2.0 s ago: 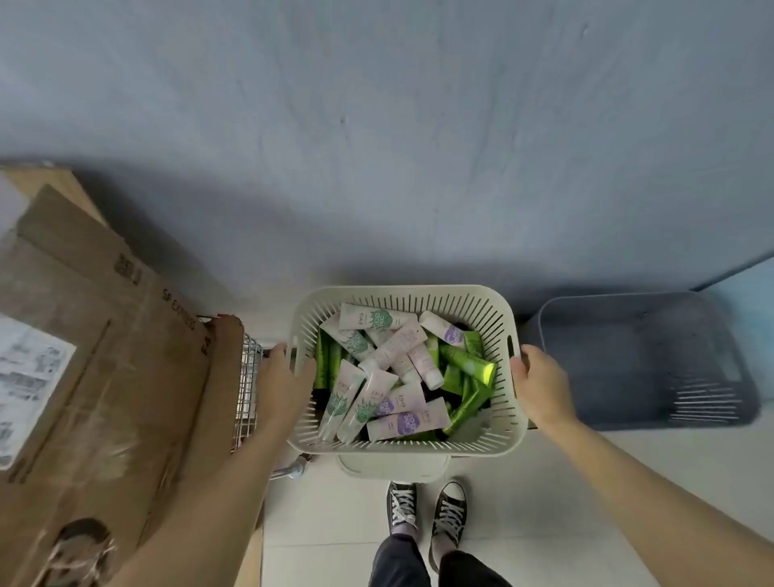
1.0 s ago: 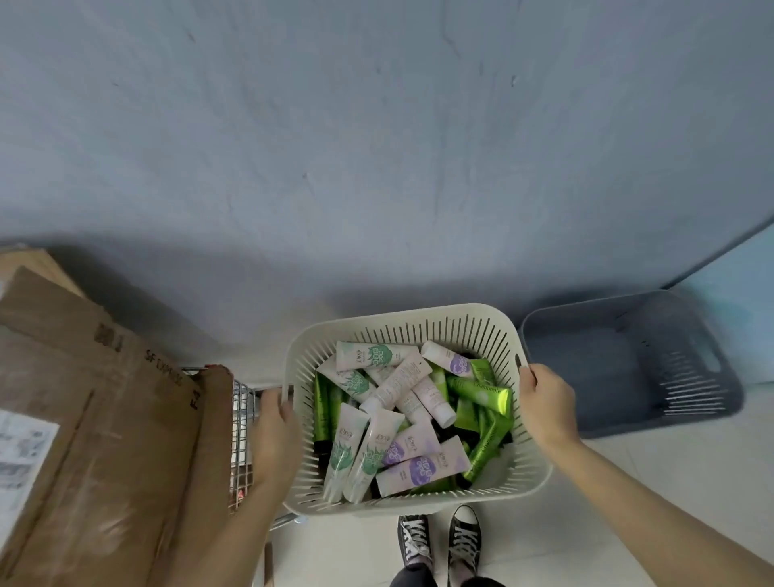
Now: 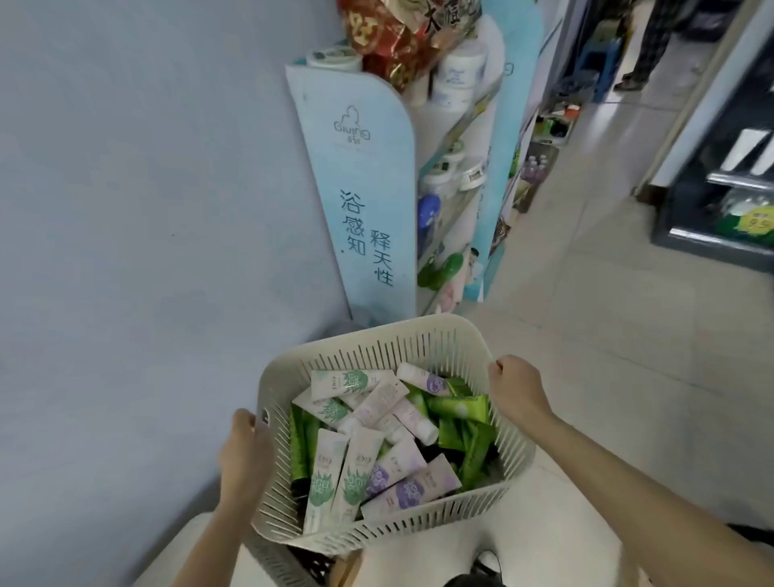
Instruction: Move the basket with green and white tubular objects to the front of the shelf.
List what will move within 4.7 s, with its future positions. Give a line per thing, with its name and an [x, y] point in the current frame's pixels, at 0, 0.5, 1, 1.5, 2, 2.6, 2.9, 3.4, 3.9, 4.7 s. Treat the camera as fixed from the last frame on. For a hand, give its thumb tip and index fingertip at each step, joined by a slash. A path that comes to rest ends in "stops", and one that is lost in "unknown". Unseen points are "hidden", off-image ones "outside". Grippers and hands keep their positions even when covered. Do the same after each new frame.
cream slotted plastic basket: [391, 436] [642, 297] [754, 198] outside outside outside outside outside outside outside
left hand: [256, 422]/[258, 431] [447, 291]/[448, 297] [561, 210]/[561, 215] [655, 160]/[649, 167] [761, 129]/[753, 135] outside outside outside outside outside
right hand: [500, 363]/[499, 383] [691, 310]/[694, 327] outside outside outside outside outside outside outside outside

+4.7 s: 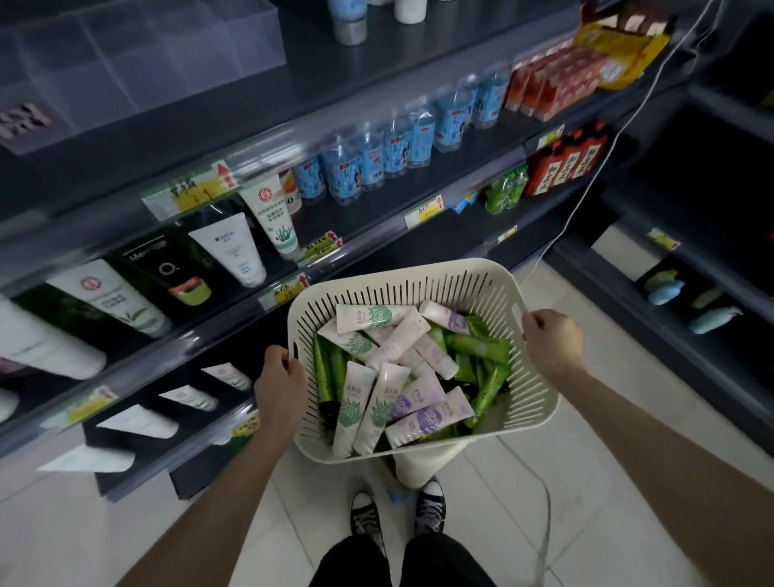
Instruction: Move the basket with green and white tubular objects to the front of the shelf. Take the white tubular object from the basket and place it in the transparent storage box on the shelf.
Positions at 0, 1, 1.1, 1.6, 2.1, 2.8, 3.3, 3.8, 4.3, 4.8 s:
cream slotted plastic basket: [418, 361] [436, 349] [430, 340] stops
white tube with green print: [352, 408] [352, 408] [352, 408] [367, 428] [360, 361] [255, 154] outside outside outside outside
white tube with green print: [381, 408] [381, 408] [381, 408] [394, 427] [393, 356] [337, 137] outside outside [45, 13] outside
left hand: [290, 360]/[291, 366] [322, 377]/[315, 354] [343, 369]/[342, 353] [372, 375]/[373, 368] [356, 334]/[357, 332] [153, 19]/[157, 18] outside outside outside outside
right hand: [533, 317]/[526, 338] [516, 308]/[517, 291] [486, 319]/[479, 309] [418, 367]/[419, 372] [412, 308]/[413, 314] outside outside outside outside outside

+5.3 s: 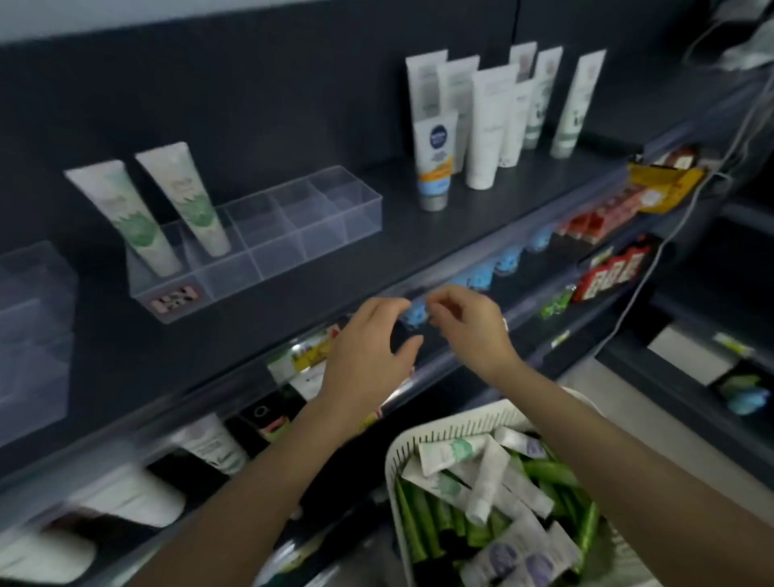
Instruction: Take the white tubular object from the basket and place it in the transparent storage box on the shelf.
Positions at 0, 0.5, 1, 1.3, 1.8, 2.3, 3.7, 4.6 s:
pale tube with purple print: [487, 479] [487, 479] [502, 467] [490, 476] [471, 436] [451, 355] [149, 248] [135, 249]
pale tube with purple print: [504, 552] [504, 552] [504, 552] [504, 565] [510, 518] [495, 380] [223, 235] [209, 235]
left hand: [416, 337]/[408, 305] [465, 446]/[457, 439] [515, 508]/[496, 477] [498, 497]/[487, 463] [489, 442]/[482, 428] [467, 362]/[457, 340] [162, 251]/[126, 231] [246, 228]/[164, 170]
right hand: [435, 308]/[427, 306] [533, 452]/[535, 471] [543, 483]/[531, 488] [543, 533]/[546, 536] [518, 482]/[521, 482] [506, 327]/[512, 340] [193, 170]/[200, 182] [284, 180]/[278, 162]

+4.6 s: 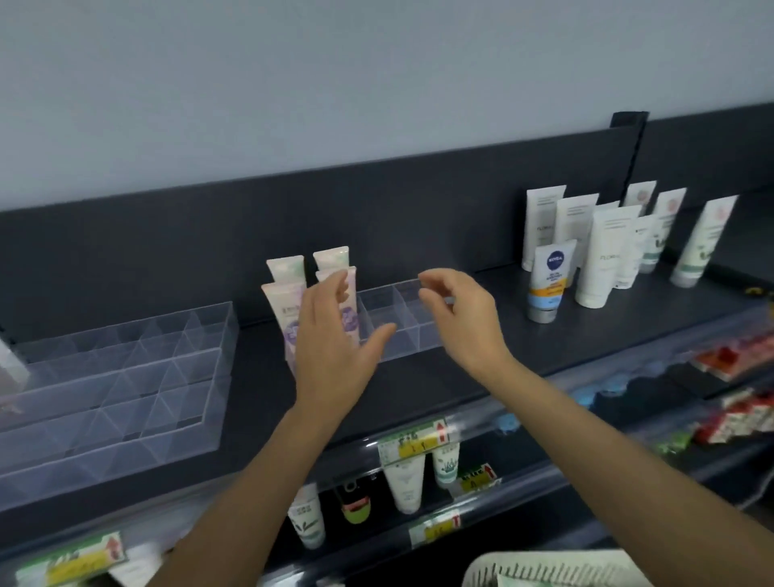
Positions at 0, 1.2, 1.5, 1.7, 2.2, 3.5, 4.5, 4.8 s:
white tube with green print: hidden outside outside [540, 584] [489, 575] [537, 433] [388, 256] [383, 274]
white tube with green print: outside outside outside outside outside [598, 434] [455, 243] [433, 252]
left hand: [392, 324]/[345, 275] outside outside [521, 559]/[521, 567] [476, 540]/[481, 546] [524, 388]/[530, 391] [384, 210]/[387, 216] [383, 230]/[384, 236]
right hand: [425, 289]/[421, 273] outside outside outside outside [578, 456]/[605, 439] [438, 255]/[458, 240] [415, 261]/[438, 244]

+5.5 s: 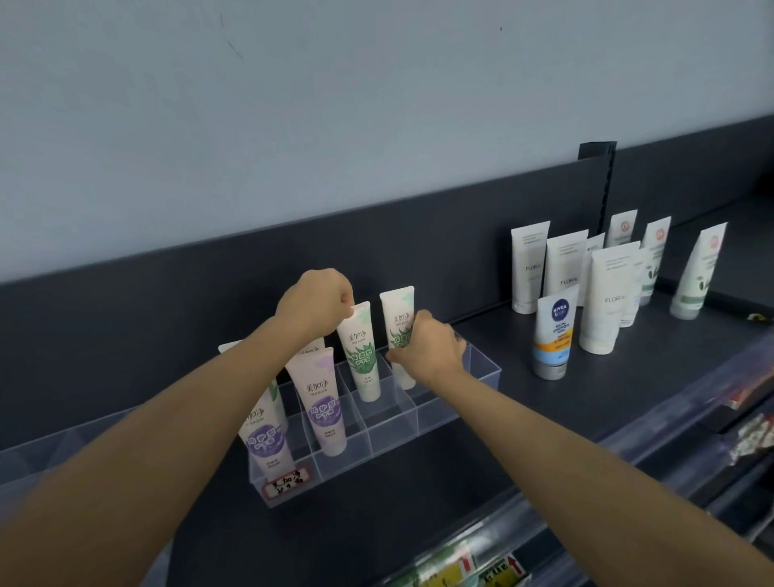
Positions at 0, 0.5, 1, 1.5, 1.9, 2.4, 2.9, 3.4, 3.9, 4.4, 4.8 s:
white tube with green print: outside outside outside outside outside outside outside outside outside [543, 418] [451, 281]
pale tube with purple print: outside outside outside outside outside outside outside outside outside [602, 379] [524, 299]
left hand: [342, 304]/[347, 312] [357, 308]/[350, 292] [479, 409]/[482, 383] outside outside outside outside outside outside [512, 352]/[520, 346] [437, 233]/[443, 231]
right hand: [389, 350]/[413, 331] [395, 355]/[419, 324] [547, 398]/[551, 372] outside outside outside outside outside outside [597, 387]/[576, 376] [511, 286]/[511, 301]

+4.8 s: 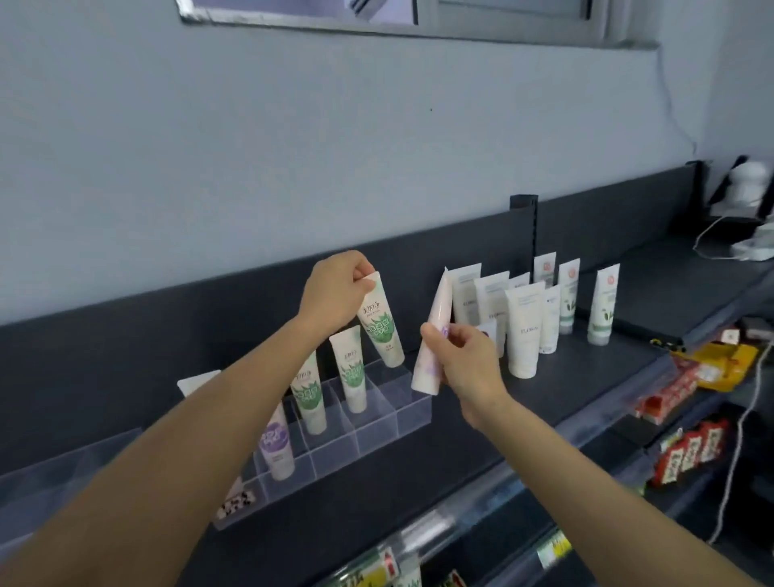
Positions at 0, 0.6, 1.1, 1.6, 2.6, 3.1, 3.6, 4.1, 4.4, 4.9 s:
white tube with green print: [379, 320] [377, 356] [383, 351] stops
pale tube with purple print: [434, 333] [416, 352] [356, 364] [325, 402] [317, 403] stops
pale tube with purple print: outside outside outside outside outside outside outside outside outside [540, 565]
pale tube with purple print: outside outside outside outside outside outside outside outside outside [572, 552]
left hand: [368, 280]/[372, 278] [375, 316]/[375, 315] [326, 294]/[330, 292] [263, 333]/[265, 322] outside outside outside outside outside [534, 566]/[515, 526]
right hand: [423, 323]/[427, 335] [393, 347]/[415, 344] [328, 367]/[354, 361] [298, 419]/[327, 402] outside outside outside outside outside [597, 517]/[604, 532]

